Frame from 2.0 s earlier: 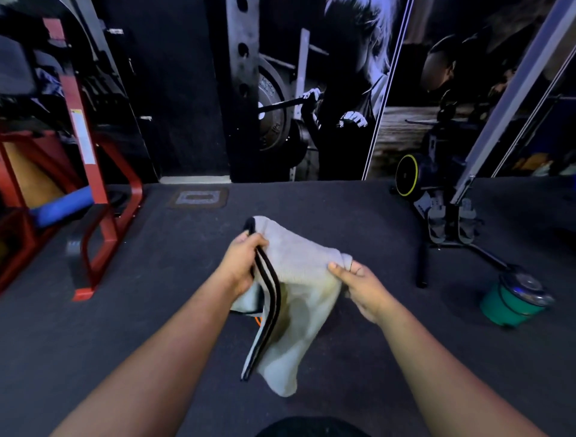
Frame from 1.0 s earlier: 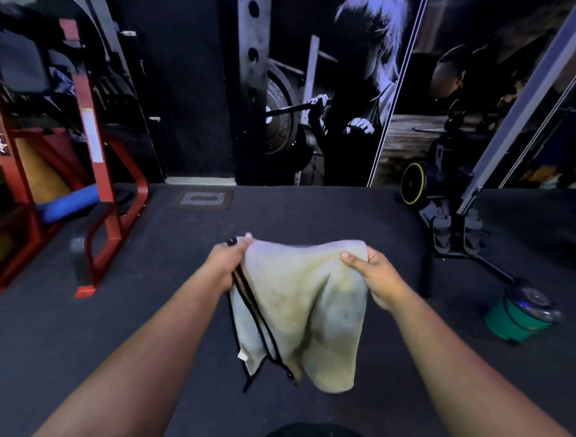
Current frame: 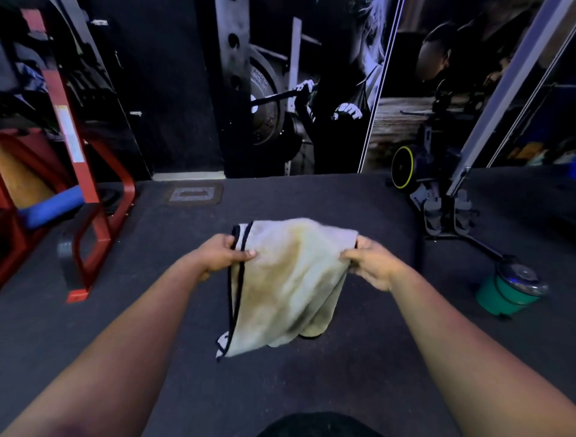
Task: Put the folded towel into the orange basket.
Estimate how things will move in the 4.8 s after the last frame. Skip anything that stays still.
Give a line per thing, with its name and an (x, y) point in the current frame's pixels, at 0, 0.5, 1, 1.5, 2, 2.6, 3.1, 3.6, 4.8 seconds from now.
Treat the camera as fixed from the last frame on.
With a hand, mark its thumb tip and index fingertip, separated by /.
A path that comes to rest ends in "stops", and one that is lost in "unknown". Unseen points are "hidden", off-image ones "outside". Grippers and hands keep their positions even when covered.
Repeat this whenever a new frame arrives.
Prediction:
grey towel with black trim: (288, 281) (297, 282) (287, 287) (286, 291) (287, 287) (292, 304) (296, 284) (279, 256) (300, 268)
left hand: (254, 247)/(250, 250) (245, 226)/(247, 230) (241, 226)/(237, 232) (236, 227)/(235, 230) (238, 228)/(232, 236) (245, 236)/(241, 239) (242, 221)/(243, 223) (241, 173)/(248, 180) (252, 232)/(254, 236)
right hand: (340, 258)/(332, 249) (346, 238)/(343, 238) (344, 245)/(348, 240) (346, 246)/(346, 241) (356, 240)/(355, 235) (358, 250)/(356, 251) (372, 226)/(367, 228) (340, 229)/(339, 217) (350, 243)/(359, 220)

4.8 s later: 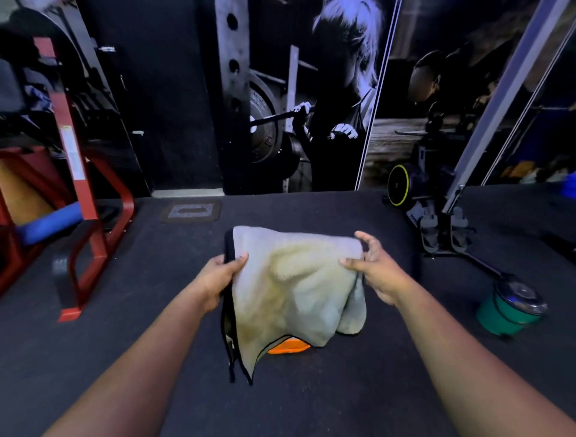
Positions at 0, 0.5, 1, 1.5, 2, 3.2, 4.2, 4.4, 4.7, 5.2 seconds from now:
grey towel with black trim: (292, 288) (298, 284) (309, 288) (297, 292) (281, 322) (276, 348) (271, 369) (285, 377) (298, 360) (285, 345)
left hand: (245, 252)/(247, 256) (225, 228)/(238, 232) (237, 234)/(251, 235) (231, 257)/(231, 250) (253, 257)/(263, 257) (227, 300)/(219, 299) (238, 303)/(240, 298) (256, 301)/(257, 288) (289, 295)/(288, 295) (286, 292)/(274, 293)
right hand: (342, 262)/(351, 239) (346, 243)/(346, 217) (348, 230)/(347, 199) (332, 256)/(338, 223) (305, 261)/(311, 261) (344, 272)/(344, 278) (297, 294)/(309, 300) (306, 288)/(313, 293) (304, 280)/(300, 282) (310, 271)/(310, 275)

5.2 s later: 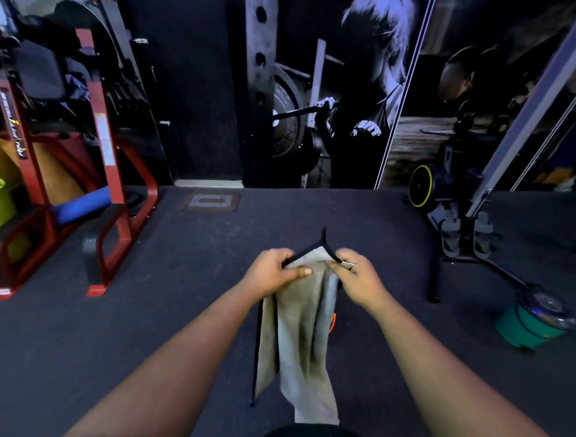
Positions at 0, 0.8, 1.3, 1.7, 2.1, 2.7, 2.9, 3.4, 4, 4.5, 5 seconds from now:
grey towel with black trim: (301, 329) (329, 310) (298, 344) (318, 324) (311, 339) (295, 359) (293, 361) (298, 346) (299, 295) (324, 280) (314, 297)
left hand: (304, 279)/(293, 280) (288, 283)/(285, 291) (271, 300)/(265, 296) (236, 283)/(231, 296) (271, 268)/(277, 268) (294, 276)/(301, 269) (298, 278)/(305, 274) (292, 254)/(296, 264) (232, 201)/(239, 210) (300, 217)/(295, 222) (297, 271)/(298, 272)
right hand: (330, 260)/(330, 264) (363, 225)/(364, 232) (342, 259)/(346, 266) (382, 260)/(379, 262) (353, 259)/(352, 266) (299, 279)/(296, 276) (303, 282)/(298, 283) (306, 304)/(317, 298) (370, 212)/(375, 219) (357, 234)/(367, 216) (325, 242)/(319, 240)

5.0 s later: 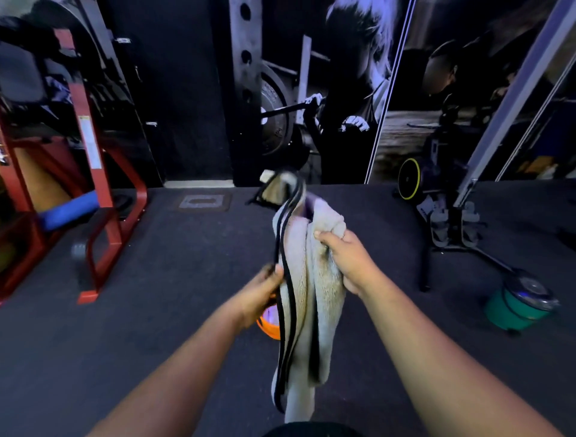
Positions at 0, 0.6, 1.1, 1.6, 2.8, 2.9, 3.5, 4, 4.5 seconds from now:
grey towel with black trim: (306, 288) (288, 319) (285, 299) (302, 309) (299, 287) (297, 292) (286, 285) (295, 284) (293, 289)
left hand: (289, 263)/(290, 265) (284, 262)/(288, 261) (250, 245)/(251, 251) (259, 248)/(261, 249) (251, 229)/(249, 238) (257, 236)/(257, 237) (247, 231)/(246, 236) (252, 243)/(242, 226) (244, 241)/(241, 235)
right hand: (315, 235)/(310, 233) (296, 299)/(299, 289) (328, 261)/(330, 269) (352, 259)/(359, 268) (352, 238)/(347, 235) (346, 253)/(340, 244) (352, 244)/(347, 244) (350, 247)/(351, 228) (356, 248)/(352, 245)

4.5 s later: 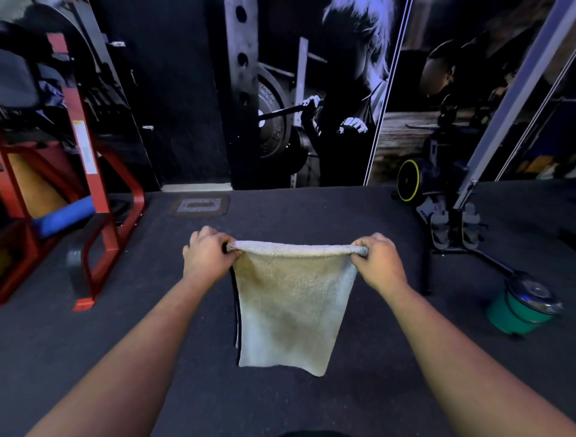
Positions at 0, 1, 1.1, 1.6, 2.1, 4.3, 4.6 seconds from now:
grey towel with black trim: (290, 302) (315, 297) (325, 307) (323, 321) (315, 318) hidden (294, 321)
left hand: (238, 252)/(235, 246) (261, 259)/(268, 260) (276, 277)/(279, 275) (287, 291)/(278, 285) (284, 268)/(265, 263) unknown
right hand: (356, 258)/(351, 255) (353, 236)/(343, 247) (361, 239)/(348, 250) (371, 301)/(374, 299) (369, 309)/(372, 277) unknown

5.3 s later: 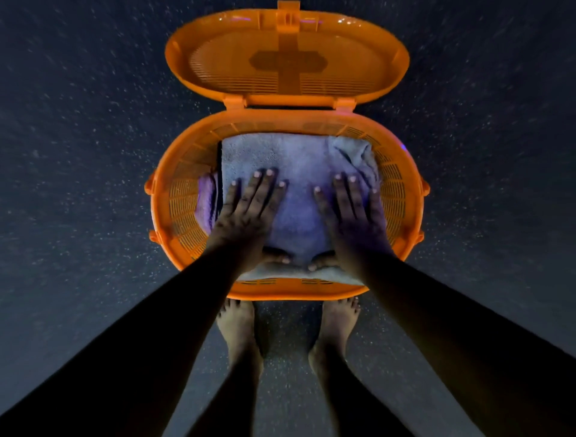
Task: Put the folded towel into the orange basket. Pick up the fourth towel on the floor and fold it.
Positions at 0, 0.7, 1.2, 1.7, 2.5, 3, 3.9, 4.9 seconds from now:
right hand: (309, 259)/(323, 186) (304, 244)/(321, 180) (308, 249)/(333, 198) unknown

